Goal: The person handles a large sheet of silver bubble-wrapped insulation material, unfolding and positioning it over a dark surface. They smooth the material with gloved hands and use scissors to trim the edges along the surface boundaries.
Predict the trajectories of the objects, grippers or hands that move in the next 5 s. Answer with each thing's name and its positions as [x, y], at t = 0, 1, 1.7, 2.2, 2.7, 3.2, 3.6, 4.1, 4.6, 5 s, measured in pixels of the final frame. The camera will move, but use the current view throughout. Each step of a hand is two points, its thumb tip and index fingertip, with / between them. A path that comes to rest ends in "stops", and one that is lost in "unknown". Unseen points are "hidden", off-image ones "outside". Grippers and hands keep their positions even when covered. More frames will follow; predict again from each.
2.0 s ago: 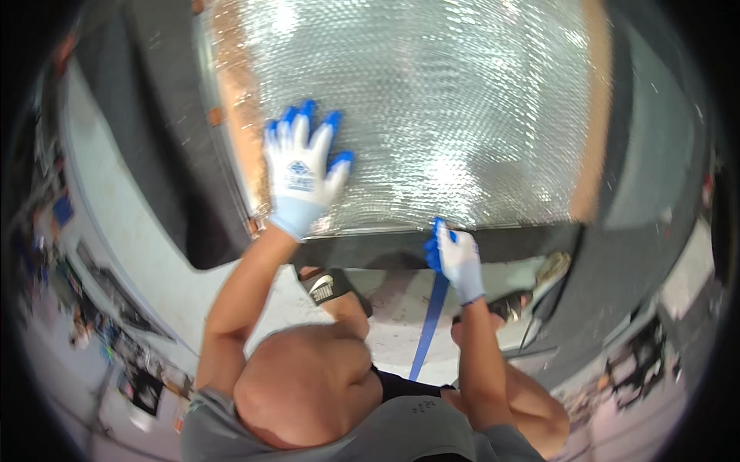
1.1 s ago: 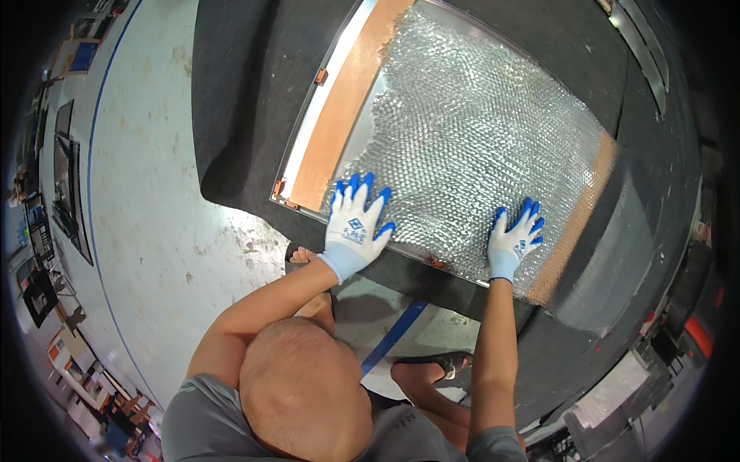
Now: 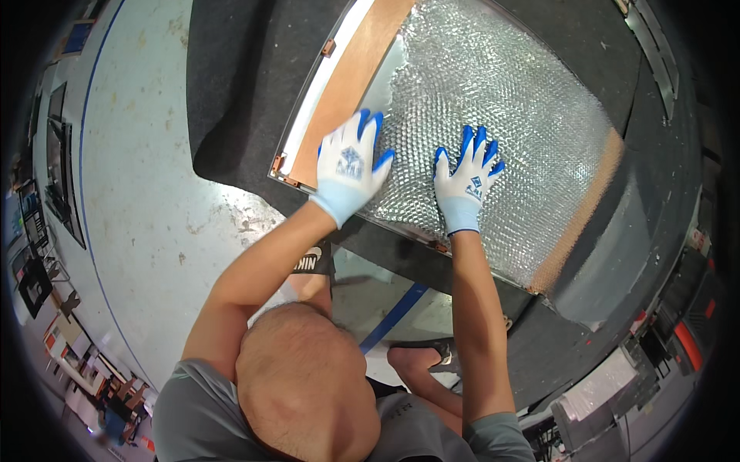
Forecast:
silver honeycomb mesh sheet: [497, 139] [491, 136] [484, 136] [485, 145] [478, 137] [484, 130] [495, 129] [496, 138] [498, 144] [499, 145]
left hand: [395, 154]/[383, 112] [404, 53]/[398, 60] [376, 44]/[376, 49] [392, 136]/[368, 119] [346, 108]/[344, 100] [367, 198]/[372, 165] [409, 113]/[417, 77] [434, 147]/[439, 105] [413, 199]/[417, 164] [413, 186]/[421, 152]
right hand: [442, 154]/[470, 127] [458, 157]/[492, 140] [478, 109]/[505, 93] [479, 115]/[511, 100] [475, 130]/[505, 117] [468, 133]/[499, 118] [465, 125]/[494, 108] [459, 82]/[485, 59] [445, 11]/outside [440, 18]/outside

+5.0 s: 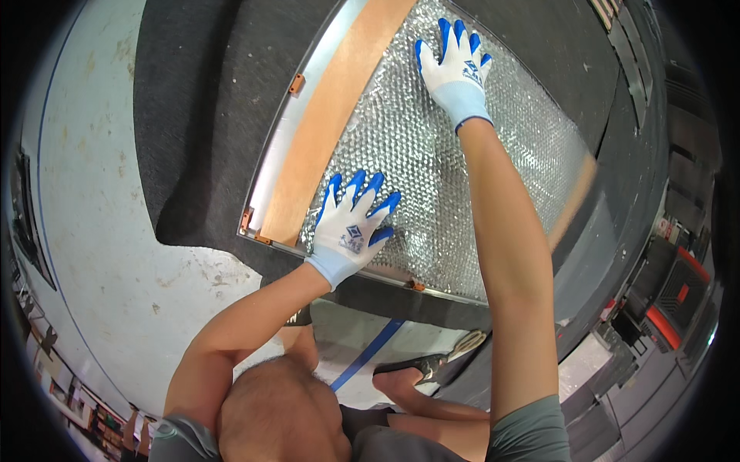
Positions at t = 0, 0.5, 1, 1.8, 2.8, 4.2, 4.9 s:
silver honeycomb mesh sheet: [468, 167] [465, 167] [460, 179] [456, 158] [456, 158] [451, 142] [453, 162]
large scissors with wrapped handles: [466, 344] [466, 344] [466, 344] [466, 344] [492, 339] [450, 344] [481, 347]
left hand: [389, 234]/[397, 198] [365, 261]/[374, 227] [340, 260]/[360, 234] [449, 212]/[472, 190] [446, 293]/[456, 282] [469, 295]/[468, 299] [474, 286]/[473, 287]
right hand: [422, 45]/[448, 21] [435, 261]/[458, 235] [442, 313]/[452, 288] [448, 326]/[457, 313] [476, 338]/[495, 327] [438, 357]/[444, 340] [463, 358]/[462, 339]

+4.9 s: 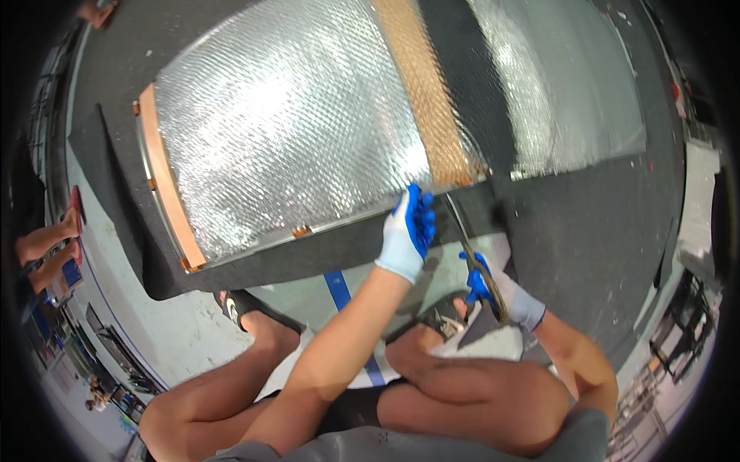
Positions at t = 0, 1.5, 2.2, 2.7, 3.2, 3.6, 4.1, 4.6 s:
silver honeycomb mesh sheet: [335, 104] [333, 117] [335, 123] [333, 123] [342, 105] [339, 125] [333, 120] [331, 119]
large scissors with wrapped handles: [474, 256] [450, 230] [442, 207] [446, 209] [445, 175] [444, 187] [439, 163] [447, 180]
left hand: [408, 188]/[417, 190] [413, 182]/[417, 192] [411, 182]/[417, 186] [414, 184]/[418, 191] [423, 186]/[429, 187] [413, 189]/[420, 190] stops
right hand: [470, 285]/[462, 259] [438, 236]/[434, 228] [430, 213]/[428, 208] [437, 221]/[436, 203] [442, 176]/[432, 186] [439, 192]/[432, 192] [435, 166]/[427, 175] [455, 195]/[439, 195]

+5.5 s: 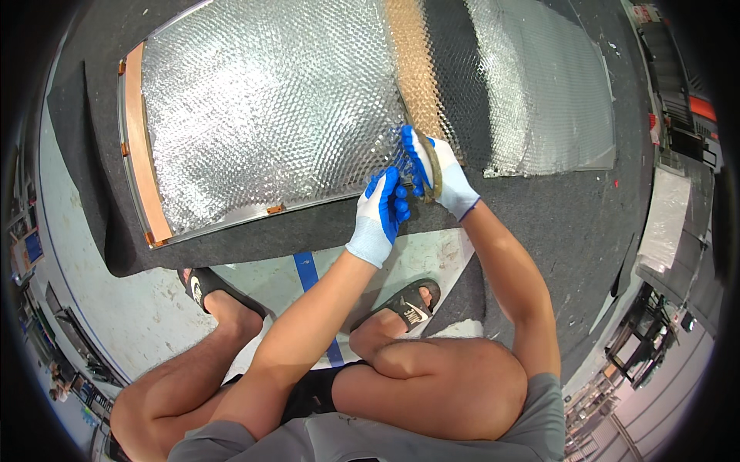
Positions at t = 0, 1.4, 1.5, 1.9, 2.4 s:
silver honeycomb mesh sheet: [312, 98] [314, 97] [308, 91] [302, 83] [294, 84]
large scissors with wrapped handles: [416, 136] [412, 86] [410, 78] [409, 96] [404, 63]
left hand: [388, 170]/[393, 177] [377, 177]/[383, 188] [380, 180]/[386, 193] [391, 200]/[394, 203] [386, 215]/[390, 218]
right hand: [410, 133]/[397, 131] [394, 67]/[398, 101] [393, 60]/[396, 96] [405, 95]/[394, 102] [407, 57]/[397, 80]

